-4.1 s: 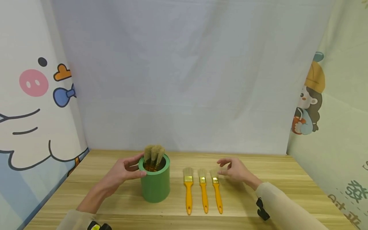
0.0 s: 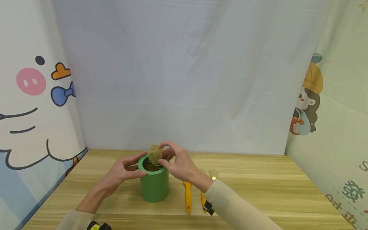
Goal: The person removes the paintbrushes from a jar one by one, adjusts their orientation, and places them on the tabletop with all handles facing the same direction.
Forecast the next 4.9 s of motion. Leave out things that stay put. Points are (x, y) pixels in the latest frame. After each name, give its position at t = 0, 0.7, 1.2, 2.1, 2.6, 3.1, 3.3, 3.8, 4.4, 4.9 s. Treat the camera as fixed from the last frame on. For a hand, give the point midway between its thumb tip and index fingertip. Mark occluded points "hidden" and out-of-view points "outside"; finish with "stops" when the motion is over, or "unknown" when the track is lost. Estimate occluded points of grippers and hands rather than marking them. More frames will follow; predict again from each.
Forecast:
wide yellow-handled paintbrush: (155, 161) (155, 161) (157, 160) (165, 140) (178, 146) (191, 159) (196, 163) (210, 172) (224, 181) (228, 186)
right hand: (158, 153) (157, 153) (158, 146) (169, 122) (181, 127) (192, 138) (197, 142) (210, 150) (221, 157) (223, 164)

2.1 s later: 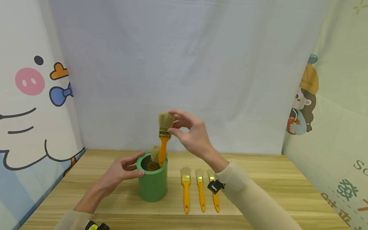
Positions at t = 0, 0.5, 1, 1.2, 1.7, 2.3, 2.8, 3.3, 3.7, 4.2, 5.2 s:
wide yellow-handled paintbrush: (164, 139) (176, 146) (190, 158) (195, 163) (209, 171) (223, 180) (226, 185) stops
right hand: (167, 121) (179, 126) (191, 138) (195, 142) (208, 149) (219, 157) (221, 164) (221, 167) stops

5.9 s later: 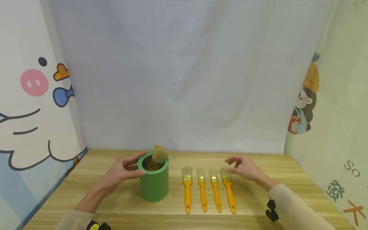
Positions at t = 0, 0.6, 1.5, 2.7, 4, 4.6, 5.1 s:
wide yellow-handled paintbrush: (156, 163) (156, 163) (156, 163) (154, 161) (156, 161) (159, 158) (160, 151)
right hand: (221, 163) (203, 170) (171, 160) (154, 152) (155, 152) (159, 144) (161, 136)

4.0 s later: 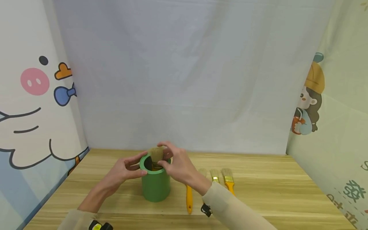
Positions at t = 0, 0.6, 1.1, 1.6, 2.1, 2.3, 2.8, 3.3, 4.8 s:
wide yellow-handled paintbrush: (157, 161) (160, 158) (162, 151) (167, 143) (182, 142) (190, 146) (203, 161) (216, 169) (246, 187)
right hand: (157, 152) (160, 144) (163, 136) (170, 125) (185, 125) (192, 129) (203, 143) (216, 150) (239, 166)

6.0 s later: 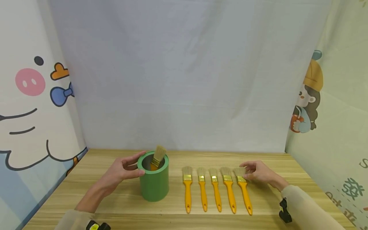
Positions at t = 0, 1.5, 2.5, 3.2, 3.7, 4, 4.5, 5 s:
right hand: (236, 169) (236, 164) (185, 165) (162, 152) (155, 151) stops

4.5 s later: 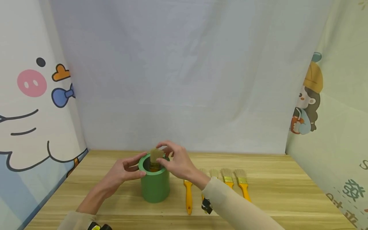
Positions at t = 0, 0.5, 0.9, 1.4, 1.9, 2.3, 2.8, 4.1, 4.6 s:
wide yellow-handled paintbrush: (155, 163) (154, 163) (153, 163) (153, 163) (155, 163) (157, 161) (160, 155) (187, 148) (200, 163)
right hand: (156, 151) (154, 153) (155, 152) (154, 153) (157, 150) (157, 147) (161, 138) (191, 130) (202, 143)

